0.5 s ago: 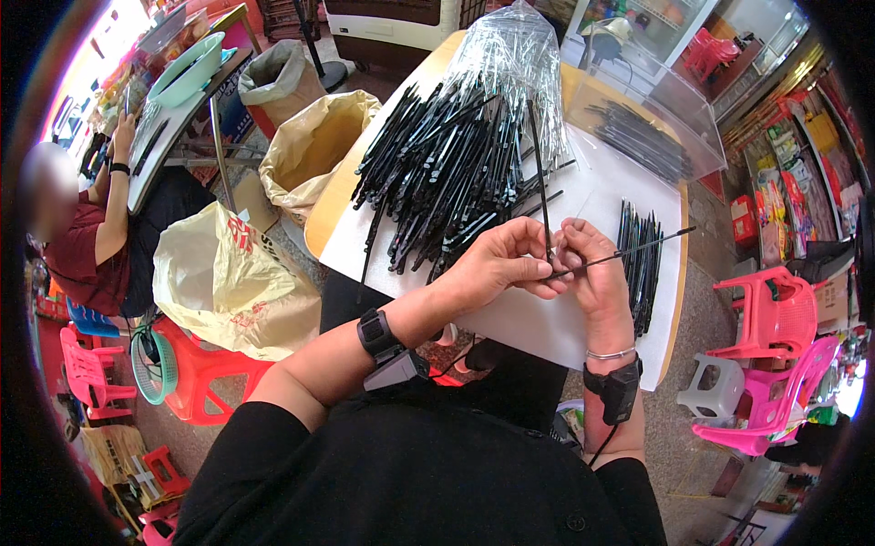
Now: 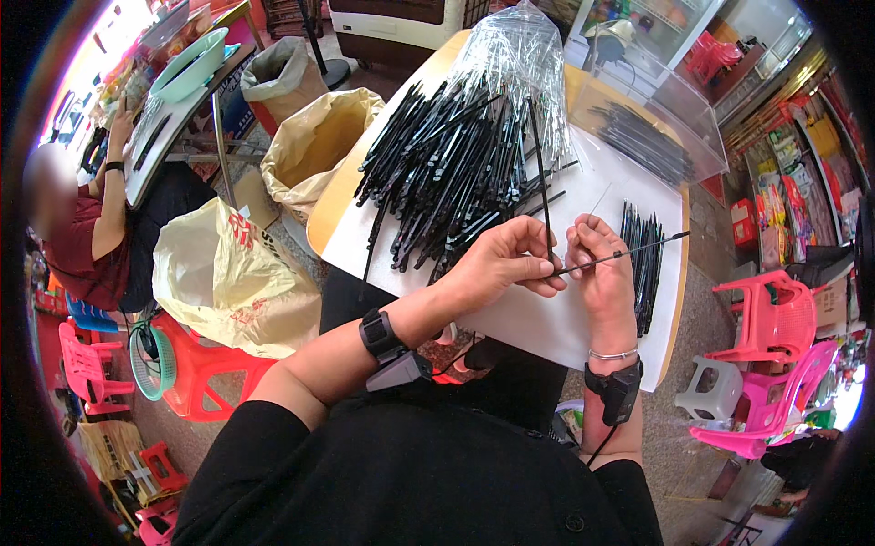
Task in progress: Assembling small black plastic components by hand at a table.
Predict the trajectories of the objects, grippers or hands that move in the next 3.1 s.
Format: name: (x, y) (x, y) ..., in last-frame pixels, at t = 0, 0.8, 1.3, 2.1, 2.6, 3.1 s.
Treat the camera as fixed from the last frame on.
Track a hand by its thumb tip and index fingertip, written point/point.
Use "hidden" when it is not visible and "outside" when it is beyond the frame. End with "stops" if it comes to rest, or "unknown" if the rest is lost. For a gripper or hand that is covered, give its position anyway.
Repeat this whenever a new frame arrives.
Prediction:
long flat black plastic strip: (541, 184) (543, 186) (549, 185) (550, 210) (512, 220) (524, 206)
thin black plastic rib: (618, 254) (621, 270) (617, 273) (607, 300) (560, 245) (576, 231)
left hand: (549, 262)/(551, 247) (551, 266)/(552, 252) (549, 264)/(553, 247) (550, 264)/(550, 256) (528, 228)/(522, 228) (548, 255)/(546, 258)

